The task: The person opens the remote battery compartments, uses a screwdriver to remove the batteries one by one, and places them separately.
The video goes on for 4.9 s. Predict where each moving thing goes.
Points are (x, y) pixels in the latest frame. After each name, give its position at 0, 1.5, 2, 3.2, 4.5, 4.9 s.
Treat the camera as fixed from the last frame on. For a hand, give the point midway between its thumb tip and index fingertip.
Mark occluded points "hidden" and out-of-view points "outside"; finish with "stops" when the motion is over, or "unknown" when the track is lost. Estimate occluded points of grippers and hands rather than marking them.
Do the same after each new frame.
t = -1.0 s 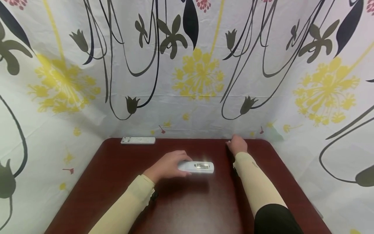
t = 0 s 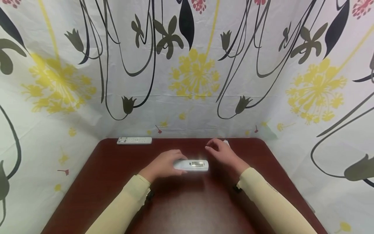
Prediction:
white remote with open battery compartment: (191, 165) (190, 164) (191, 164) (190, 161) (190, 155) (190, 154)
black and gold battery: (198, 163) (197, 162) (198, 162) (197, 159) (196, 152) (196, 151)
black and gold battery: (198, 165) (197, 164) (198, 164) (197, 161) (196, 154) (196, 153)
left hand: (191, 167) (190, 166) (191, 166) (190, 163) (190, 155) (190, 153)
right hand: (210, 147) (198, 167) (198, 168) (198, 164) (198, 156) (198, 154)

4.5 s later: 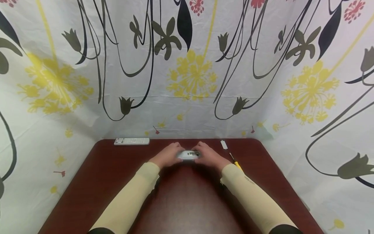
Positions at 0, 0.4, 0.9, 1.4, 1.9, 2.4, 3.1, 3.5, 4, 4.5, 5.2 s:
right hand: (196, 156) (196, 155) (195, 155) (194, 155) (194, 156) (195, 156) (195, 156) (195, 155) (206, 152) (219, 152) (235, 156)

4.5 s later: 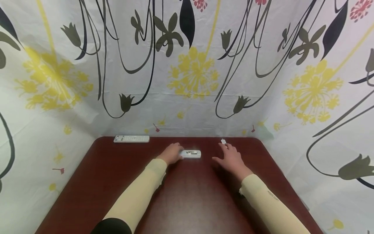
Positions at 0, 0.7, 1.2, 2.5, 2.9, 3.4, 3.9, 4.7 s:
right hand: (220, 151) (236, 155) (237, 157) (241, 164) (240, 163) (239, 164) (238, 160) (231, 157)

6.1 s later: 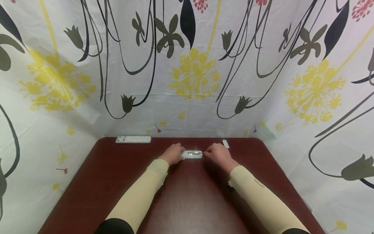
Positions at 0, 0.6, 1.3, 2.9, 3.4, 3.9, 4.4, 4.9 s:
yellow-handled screwdriver: (207, 153) (203, 150) (200, 150) hidden (205, 143) (206, 145) (206, 151) (204, 150)
black and gold battery: (195, 153) (195, 153) (195, 153) hidden (190, 138) stops
right hand: (209, 155) (206, 152) (203, 149) unknown

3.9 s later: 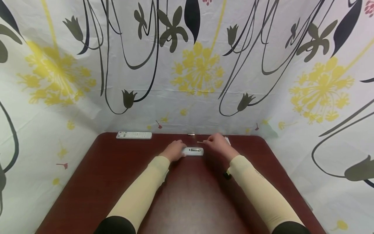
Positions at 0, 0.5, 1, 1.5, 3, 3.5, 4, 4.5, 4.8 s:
yellow-handled screwdriver: (208, 143) (208, 149) (206, 148) (201, 147) stops

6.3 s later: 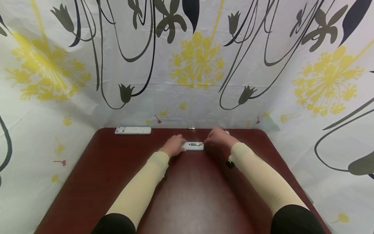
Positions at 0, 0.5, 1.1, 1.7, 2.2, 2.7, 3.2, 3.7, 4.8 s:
yellow-handled screwdriver: (206, 142) (207, 129) (207, 141) (206, 142) (207, 142) (206, 132) (205, 132) (206, 136) (208, 139)
black and gold battery: (196, 144) (196, 144) (196, 144) (196, 144) (196, 144) (198, 131) stops
right hand: (212, 144) (209, 134) (214, 144) (212, 143) (212, 144) (209, 135) (207, 134) (207, 136) (210, 140)

